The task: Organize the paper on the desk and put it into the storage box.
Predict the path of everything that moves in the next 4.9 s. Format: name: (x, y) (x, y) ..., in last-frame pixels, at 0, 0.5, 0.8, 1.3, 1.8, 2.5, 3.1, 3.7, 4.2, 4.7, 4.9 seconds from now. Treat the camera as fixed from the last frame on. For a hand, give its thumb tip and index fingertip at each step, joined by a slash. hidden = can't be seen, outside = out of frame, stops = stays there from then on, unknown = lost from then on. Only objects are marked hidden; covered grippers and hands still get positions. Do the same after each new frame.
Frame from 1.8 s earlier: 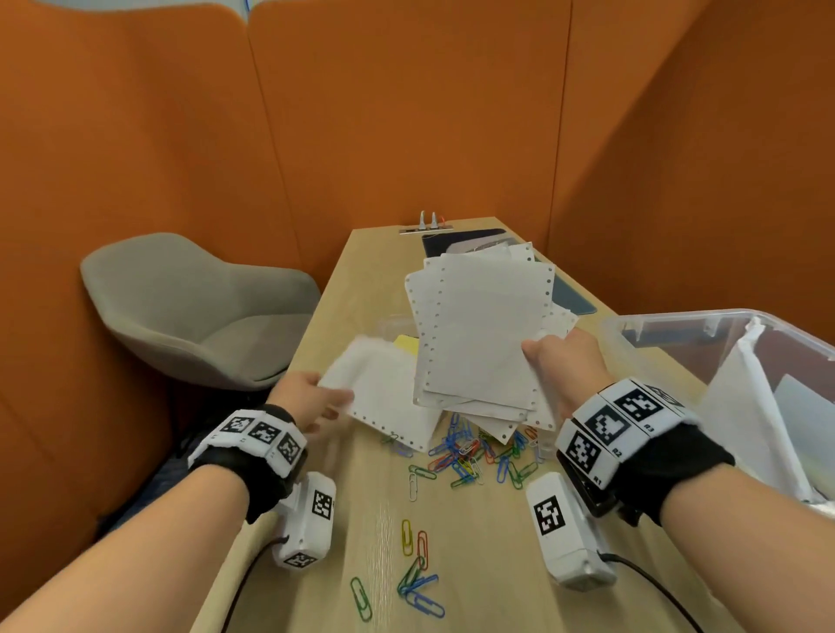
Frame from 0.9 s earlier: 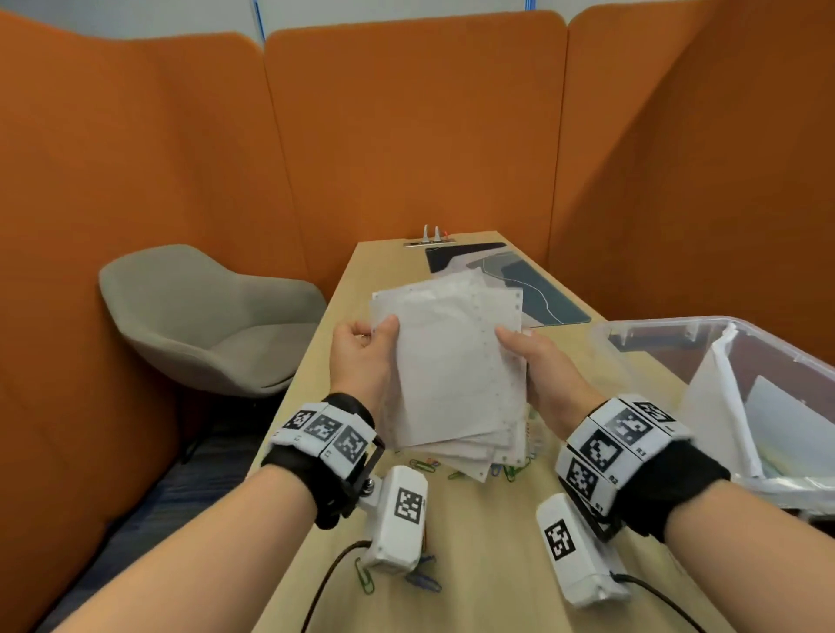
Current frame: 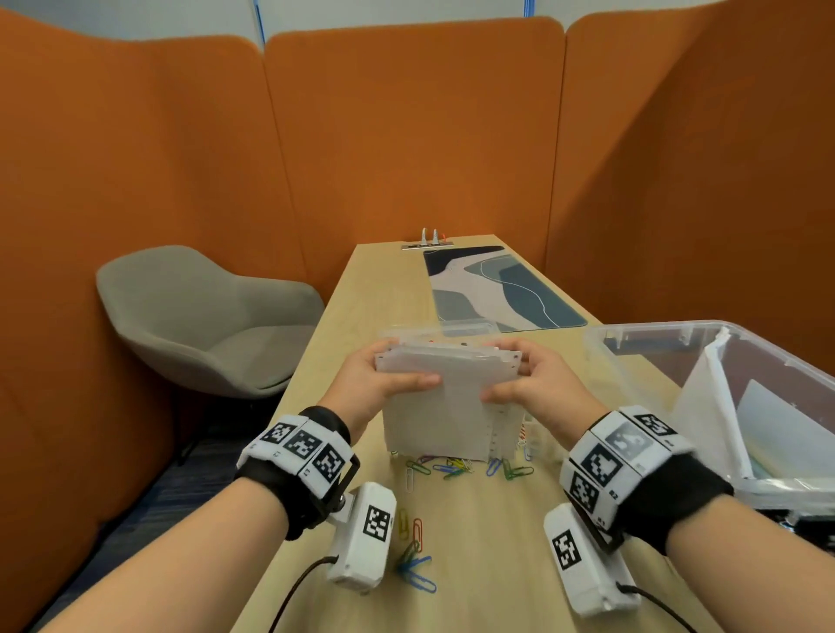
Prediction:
stack of white perforated paper: (447, 402) (439, 400) (425, 395) (428, 384) (438, 414) (456, 353) hidden hidden hidden (643, 395) (643, 395)
left hand: (436, 381)/(430, 349) (426, 384)/(418, 358) (415, 370)/(410, 348) (412, 362)/(411, 340) (432, 371)/(420, 339) (455, 366)/(453, 323) unknown
right hand: (482, 399)/(480, 352) (498, 367)/(494, 366) (502, 326)/(490, 320) (474, 299)/(494, 279) (449, 387)/(461, 329) (465, 331)/(476, 308) unknown

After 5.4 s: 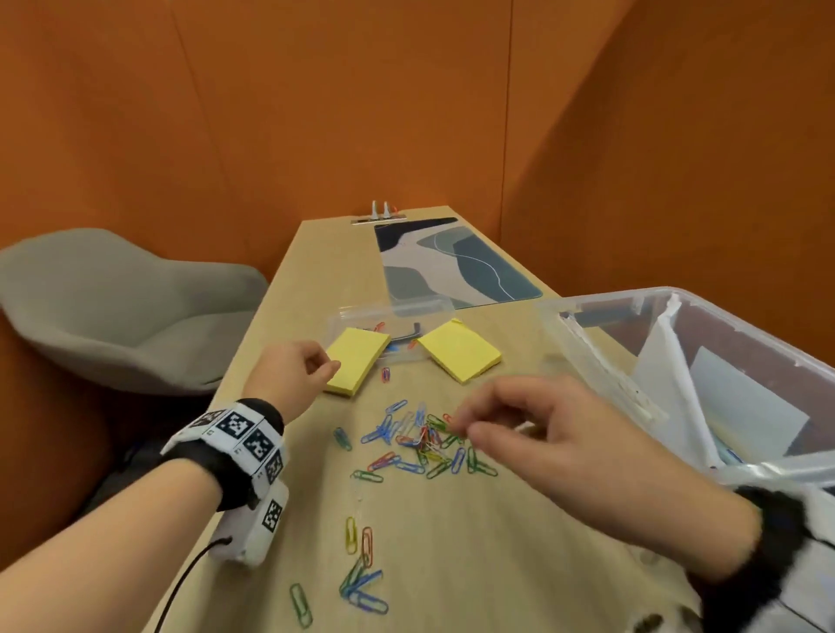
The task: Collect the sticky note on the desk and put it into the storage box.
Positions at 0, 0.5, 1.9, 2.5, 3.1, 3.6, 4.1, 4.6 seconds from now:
yellow sticky note pad: (354, 359) (353, 356) (361, 287) (380, 301) (417, 287) (476, 218) hidden hidden
yellow sticky note pad with creased corner: (459, 350) (448, 341) (389, 320) (408, 357) (433, 341) (480, 303) hidden hidden

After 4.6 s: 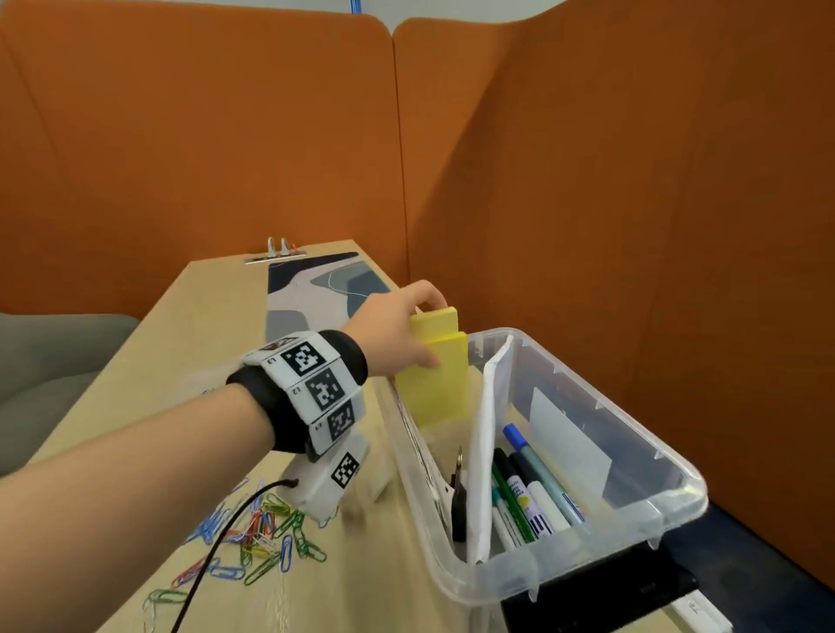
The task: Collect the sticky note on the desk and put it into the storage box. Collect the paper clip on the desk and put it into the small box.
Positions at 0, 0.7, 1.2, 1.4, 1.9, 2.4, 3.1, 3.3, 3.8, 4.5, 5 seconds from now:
clear plastic lid with handle: (226, 401) (226, 401) (226, 401) (226, 401) (226, 401) (226, 401) (226, 401) (226, 401) (226, 401) (200, 466) (113, 424)
small clear hinged plastic box: (369, 478) (369, 478) (369, 478) (369, 478) (341, 483) (312, 488) (321, 471) (318, 458) (317, 412) (332, 419) (332, 421)
bunch of colorful paper clips: (254, 535) (254, 535) (254, 535) (254, 535) (254, 535) (254, 535) (227, 550) (213, 553) (129, 609) stops
small cluster of colorful paper clips: outside outside outside outside outside (251, 585) (251, 585) (251, 585) (251, 585) hidden hidden

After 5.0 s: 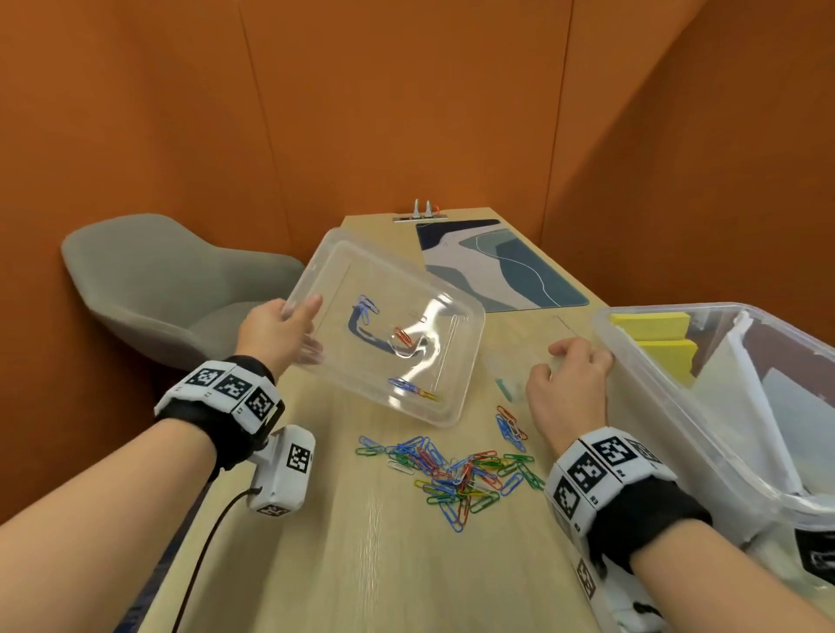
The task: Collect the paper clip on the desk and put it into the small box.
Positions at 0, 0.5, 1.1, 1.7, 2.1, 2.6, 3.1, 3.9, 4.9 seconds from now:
clear plastic lid with handle: (384, 329) (424, 297) (379, 339) (405, 355) stops
small clear hinged plastic box: (528, 365) (528, 363) (519, 368) (458, 398) (408, 388) (399, 389) (432, 386) (529, 364) (492, 385)
bunch of colorful paper clips: (459, 472) (459, 472) (459, 472) (459, 472) (464, 472) (453, 468) (453, 468) (458, 472) (432, 449)
left hand: (317, 293)/(312, 322) (373, 288)/(334, 292) (324, 348)/(344, 351) (461, 351)/(470, 373) (393, 349)/(404, 370) (381, 347)/(393, 367) (411, 341)/(426, 369) (480, 425)/(438, 387) (436, 460)/(452, 441)
right hand: (548, 366)/(554, 346) (543, 372)/(558, 344) (537, 371)/(543, 333) (473, 383)/(459, 354) (527, 448)/(535, 439) (532, 412)/(526, 403) (450, 371)/(449, 370) (502, 366)/(539, 326) (462, 426)/(496, 360)

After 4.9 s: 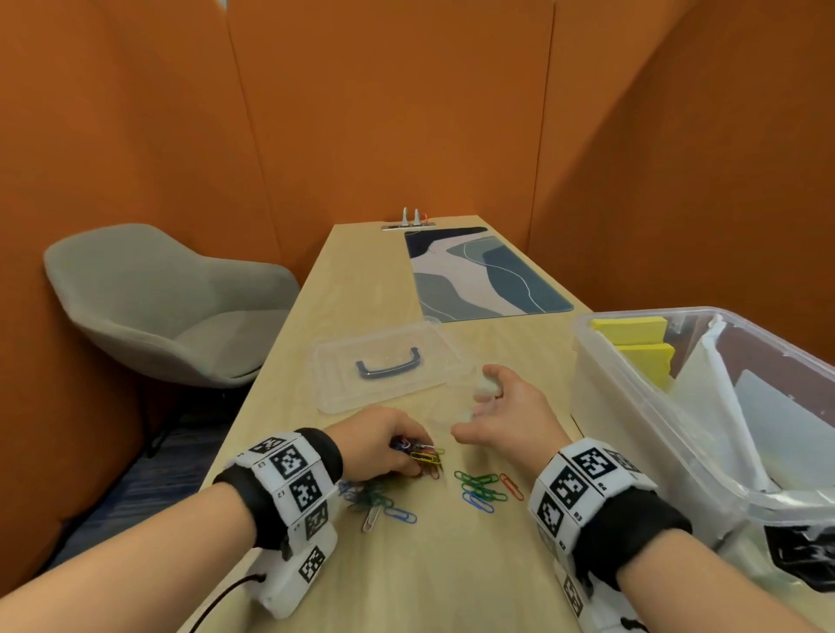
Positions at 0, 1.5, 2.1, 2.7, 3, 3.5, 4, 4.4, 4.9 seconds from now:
small clear hinged plastic box: (479, 392) (490, 359) (470, 366) (454, 368) (449, 376) (459, 379) (451, 403) (442, 401) (440, 391)
bunch of colorful paper clips: (417, 457) (409, 476) (404, 462) (402, 482) (402, 482) (402, 482) (410, 484) (408, 378) (423, 495)
left hand: (423, 467)/(438, 448) (424, 408)/(431, 410) (433, 458)/(444, 439) (457, 364)/(420, 325) (478, 390)/(437, 347) (389, 503)/(364, 427) (404, 494)/(410, 470) (410, 386)/(423, 374) (420, 394)/(424, 382)
right hand: (448, 432)/(481, 366) (461, 385)/(505, 330) (450, 392)/(484, 333) (431, 399)/(469, 338) (422, 431)/(457, 349) (437, 408)/(479, 336) (432, 441)/(472, 363) (433, 440)/(465, 368) (433, 432)/(456, 359)

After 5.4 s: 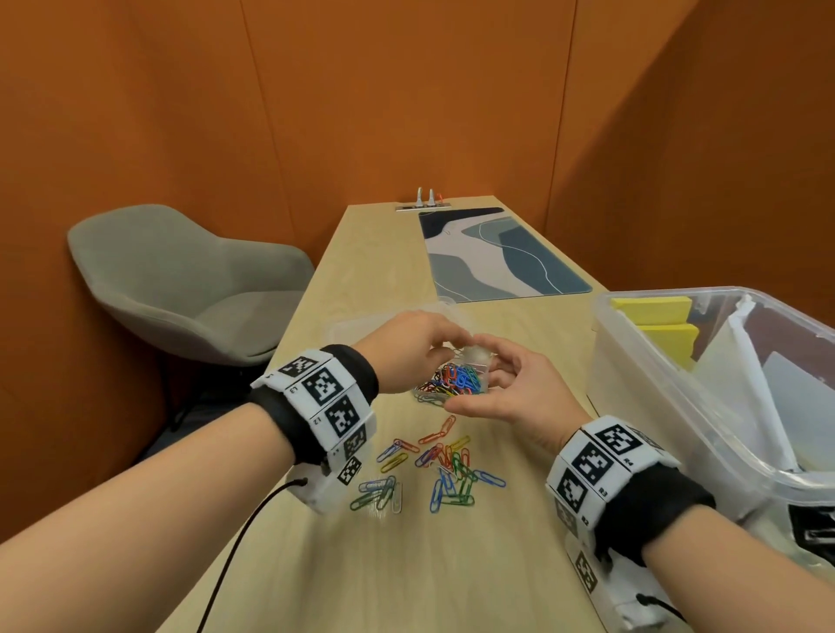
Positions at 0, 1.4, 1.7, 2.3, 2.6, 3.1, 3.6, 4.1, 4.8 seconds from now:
small clear hinged plastic box: (457, 373) (484, 352) (481, 354) (466, 378) (458, 379) (455, 368) (466, 359) stops
bunch of colorful paper clips: (437, 470) (463, 471) (438, 489) (414, 474) (435, 366) (418, 500) (418, 500) (435, 494) (398, 491)
left hand: (453, 345)/(474, 337) (502, 508)/(505, 451) (464, 482)/(464, 467) (414, 480)/(431, 471) (432, 368)/(447, 362) (421, 340)/(437, 333) (392, 397)/(397, 390) (481, 520)/(482, 472) (408, 532)/(435, 472)
right hand: (447, 410)/(471, 337) (460, 379)/(512, 314) (456, 383)/(506, 316) (447, 409)/(486, 336) (445, 412)/(477, 342) (443, 405)/(473, 336) (448, 388)/(489, 322) (447, 391)/(488, 323) (447, 395)/(484, 326)

